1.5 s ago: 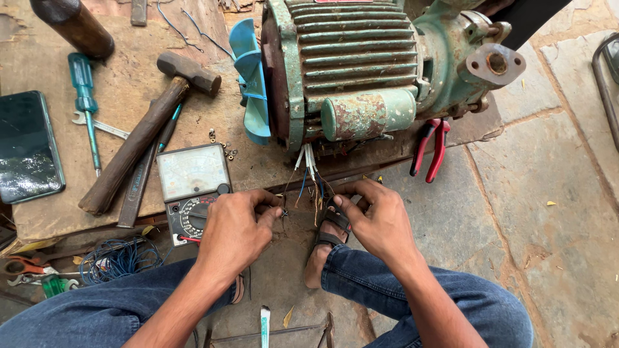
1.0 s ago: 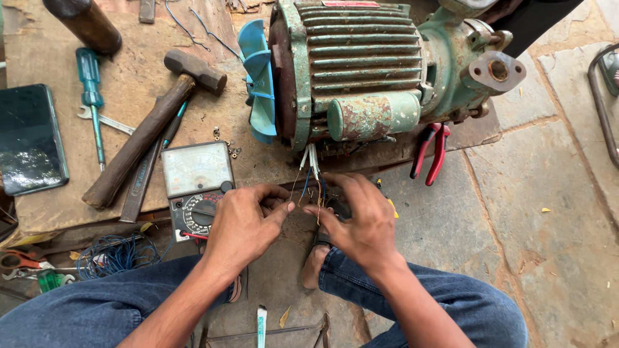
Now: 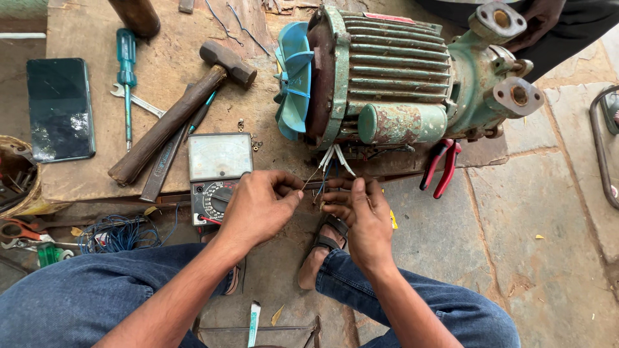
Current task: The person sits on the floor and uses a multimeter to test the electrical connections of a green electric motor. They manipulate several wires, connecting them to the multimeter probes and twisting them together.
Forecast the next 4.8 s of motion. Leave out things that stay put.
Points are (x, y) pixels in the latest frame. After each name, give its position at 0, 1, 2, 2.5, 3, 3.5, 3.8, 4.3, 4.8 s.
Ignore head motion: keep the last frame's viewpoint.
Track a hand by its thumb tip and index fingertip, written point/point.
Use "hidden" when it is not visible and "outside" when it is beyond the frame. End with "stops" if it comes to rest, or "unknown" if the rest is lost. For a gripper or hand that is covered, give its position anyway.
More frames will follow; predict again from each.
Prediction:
black capacitor cable with red lead: (372, 154) (372, 154) (376, 162) (390, 179) (390, 177) (385, 180) (381, 179) (382, 177) (398, 170)
left hand: (297, 195)/(297, 188) (305, 192)/(308, 181) (303, 196)/(302, 185) (302, 194)/(300, 185) (342, 249)/(332, 250) (346, 266)/(333, 270) (343, 266)/(331, 272) (340, 267)/(329, 270) (338, 248)/(330, 249)
right hand: (362, 180)/(347, 176) (378, 182)/(342, 177) (356, 181)/(368, 173) (362, 221)/(361, 215) (367, 216)/(362, 212) (346, 226)/(349, 222) (338, 220)/(340, 215) (338, 220)/(341, 215) (366, 206)/(367, 198)

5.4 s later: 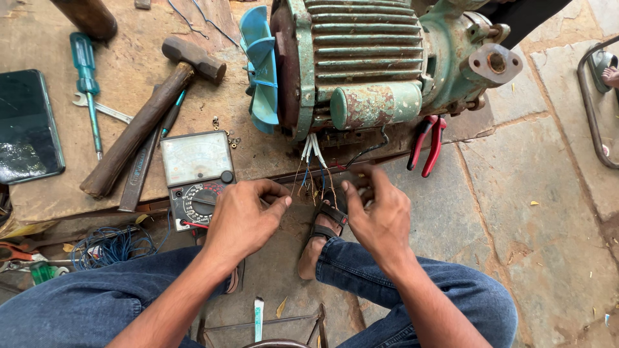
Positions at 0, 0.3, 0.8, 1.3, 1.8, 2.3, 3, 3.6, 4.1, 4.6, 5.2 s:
left hand: (285, 201)/(283, 195) (286, 202)/(284, 196) (294, 203)/(290, 196) (293, 196)/(288, 195) (289, 194)/(285, 191) (293, 194)/(295, 187) (290, 196)/(284, 192) (284, 203)/(284, 191) (286, 210)/(286, 195) (285, 199)/(279, 202) (286, 200)/(280, 201)
right hand: (346, 186)/(351, 175) (305, 206)/(306, 198) (300, 202)/(297, 197) (299, 204)/(298, 195) (297, 200)/(297, 196) (303, 203)/(301, 196) (304, 192)/(302, 191) (303, 187)/(299, 195) (302, 191)/(300, 202) (297, 190)/(296, 202) (297, 186)/(294, 197)

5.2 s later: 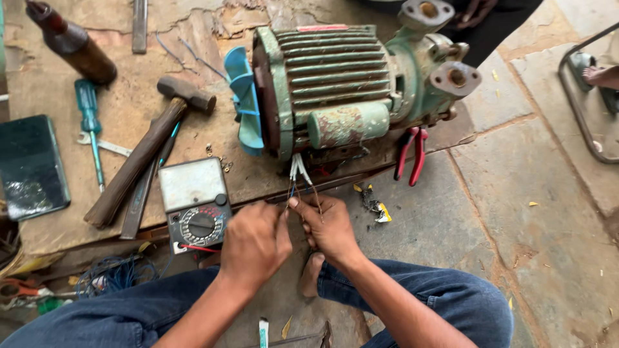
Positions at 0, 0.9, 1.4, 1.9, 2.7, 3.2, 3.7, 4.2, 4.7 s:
left hand: (283, 215)/(277, 217) (275, 205)/(269, 204) (285, 195)/(279, 190) (323, 211)/(327, 210) (306, 201)/(308, 202) (311, 209)/(311, 209) (314, 211)/(317, 209) (321, 209)/(323, 207) (320, 205)/(325, 204)
right hand: (293, 201)/(291, 212) (304, 208)/(306, 210) (327, 203)/(332, 199) (328, 209)/(336, 207) (324, 182)/(329, 179) (321, 189)/(320, 194) (327, 204)/(325, 201) (334, 214)/(335, 205) (331, 211)/(333, 201)

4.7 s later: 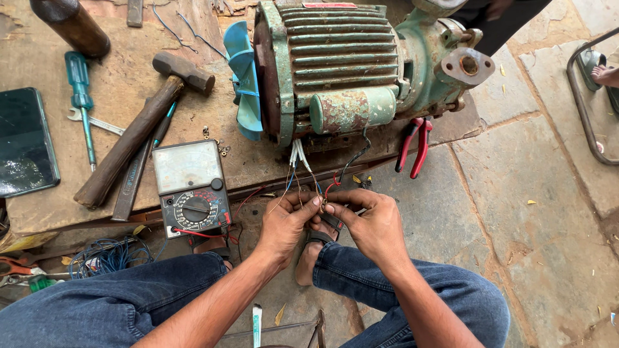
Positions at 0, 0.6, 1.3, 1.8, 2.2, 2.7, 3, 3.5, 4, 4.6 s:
left hand: (318, 200)/(322, 199) (323, 204)/(322, 201) (319, 202)/(319, 197) (314, 200)/(313, 198) (319, 204)/(314, 199) (311, 200)/(308, 197) (319, 205)/(313, 196) stops
right hand: (329, 207)/(331, 197) (331, 201)/(331, 192) (322, 192)/(329, 190) (318, 188)/(320, 189) (320, 190)/(321, 190) (321, 188)/(323, 189) (323, 189)/(322, 189) stops

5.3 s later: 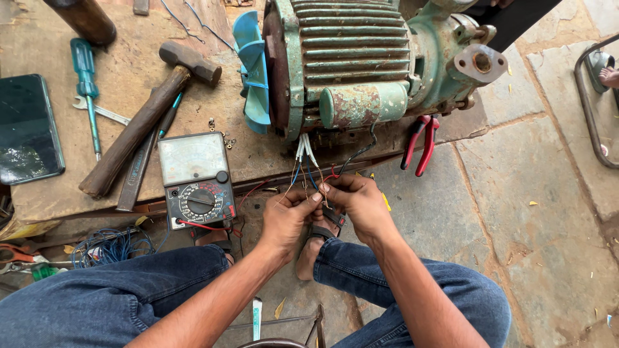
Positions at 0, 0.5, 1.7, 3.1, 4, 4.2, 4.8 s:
left hand: (318, 196)/(319, 198) (319, 263)/(319, 259) (312, 190)/(303, 183) (300, 188)/(295, 183) (280, 183)/(273, 178) (287, 188)/(282, 183) (297, 196)/(289, 195)
right hand: (323, 186)/(319, 187) (341, 184)/(346, 168) (329, 205)/(332, 192) (322, 182)/(325, 170) (325, 202)/(326, 194) (317, 207)/(315, 200) (313, 209)/(310, 199)

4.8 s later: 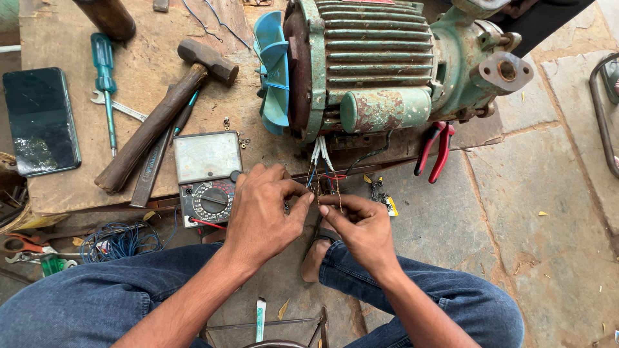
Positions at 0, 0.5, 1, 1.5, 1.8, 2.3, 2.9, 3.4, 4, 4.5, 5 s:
left hand: (309, 198)/(301, 196) (301, 188)/(293, 186) (296, 185)/(288, 182) (294, 181)/(288, 176) (293, 180)/(287, 175) (293, 179)/(285, 175) (293, 180)/(285, 176) (293, 180)/(285, 177) (288, 180)/(279, 177) (295, 202)/(290, 195) (298, 204)/(291, 205)
right hand: (324, 210)/(320, 201) (350, 200)/(349, 192) (370, 187)/(368, 181) (361, 195)/(361, 187) (344, 199)/(349, 186) (338, 197)/(344, 191) (339, 193)/(343, 197) (340, 186)/(344, 192) (360, 189)/(364, 180) (341, 168)/(343, 164) (350, 208)/(356, 210)

